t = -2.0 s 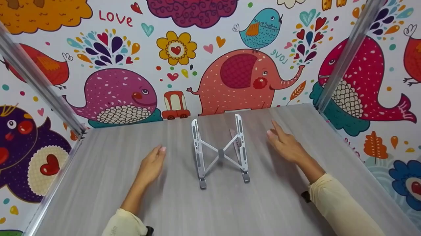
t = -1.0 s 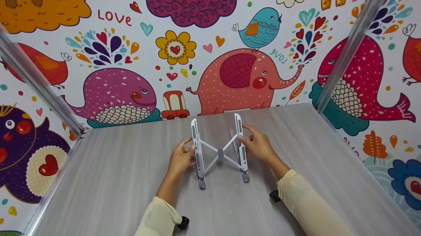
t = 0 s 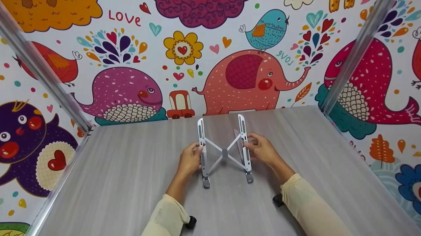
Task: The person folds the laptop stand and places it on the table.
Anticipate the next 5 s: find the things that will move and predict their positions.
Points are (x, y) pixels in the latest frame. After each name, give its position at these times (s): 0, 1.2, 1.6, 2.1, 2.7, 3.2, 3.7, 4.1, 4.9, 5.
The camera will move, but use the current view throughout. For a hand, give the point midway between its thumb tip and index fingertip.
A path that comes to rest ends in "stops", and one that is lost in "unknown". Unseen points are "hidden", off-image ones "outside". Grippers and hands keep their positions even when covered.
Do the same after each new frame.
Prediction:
silver folding laptop stand: (225, 153) (225, 151) (225, 151) (225, 149) (226, 147) (225, 145) (225, 144) stops
left hand: (203, 149) (206, 149) (208, 150) (210, 149) (214, 148) (217, 147) stops
right hand: (243, 145) (242, 145) (240, 145) (238, 145) (235, 145) (233, 145) (230, 145) (228, 145) stops

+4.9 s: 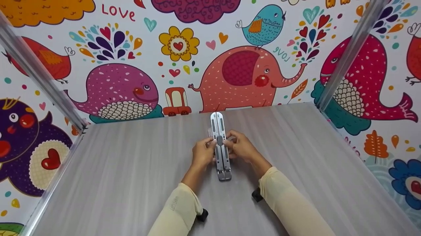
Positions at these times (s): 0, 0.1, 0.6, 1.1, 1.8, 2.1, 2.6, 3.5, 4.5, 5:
left hand: (216, 142) (215, 142) (216, 144) (221, 162) (222, 165) (223, 166) (221, 167) (218, 167) (210, 162) (209, 163)
right hand: (223, 144) (223, 144) (223, 144) (224, 126) (214, 117) (215, 118) (218, 118) (231, 121) (238, 128) (240, 125)

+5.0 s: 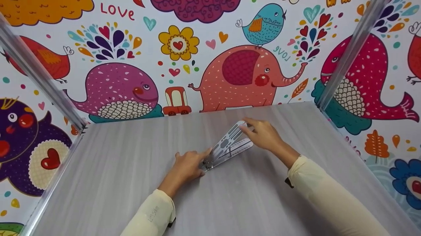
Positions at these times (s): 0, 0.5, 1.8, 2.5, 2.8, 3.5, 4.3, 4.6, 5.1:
silver folding laptop stand: (226, 145) (226, 145) (224, 147) (225, 147) (225, 147) (225, 148) (226, 149) (225, 151) (227, 153)
left hand: (209, 163) (207, 163) (201, 152) (201, 148) (204, 151) (215, 149) (215, 147) (216, 147) (218, 144)
right hand: (240, 124) (243, 143) (243, 158) (244, 165) (246, 163) (250, 161) (250, 166) (248, 171) (243, 181)

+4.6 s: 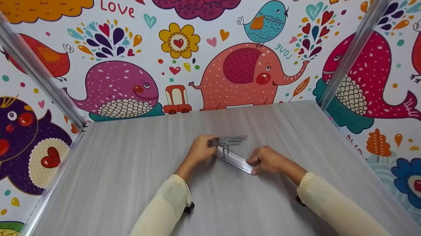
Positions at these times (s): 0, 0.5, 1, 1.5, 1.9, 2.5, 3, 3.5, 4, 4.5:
silver folding laptop stand: (226, 149) (228, 152) (228, 155) (225, 158) stops
left hand: (217, 146) (218, 143) (221, 143) (220, 144) (221, 144) (222, 143) (215, 154) (218, 158) stops
right hand: (249, 170) (244, 180) (241, 189) (233, 192) (229, 194) (233, 192) (235, 158) (227, 158) stops

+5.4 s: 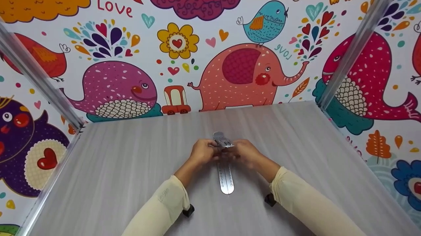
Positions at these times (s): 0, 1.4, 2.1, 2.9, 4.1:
silver folding laptop stand: (224, 160) (223, 162) (223, 162) (223, 162) (223, 151)
left hand: (220, 152) (218, 158) (220, 166) (226, 183) (226, 170)
right hand: (225, 150) (225, 158) (224, 172) (226, 184) (226, 171)

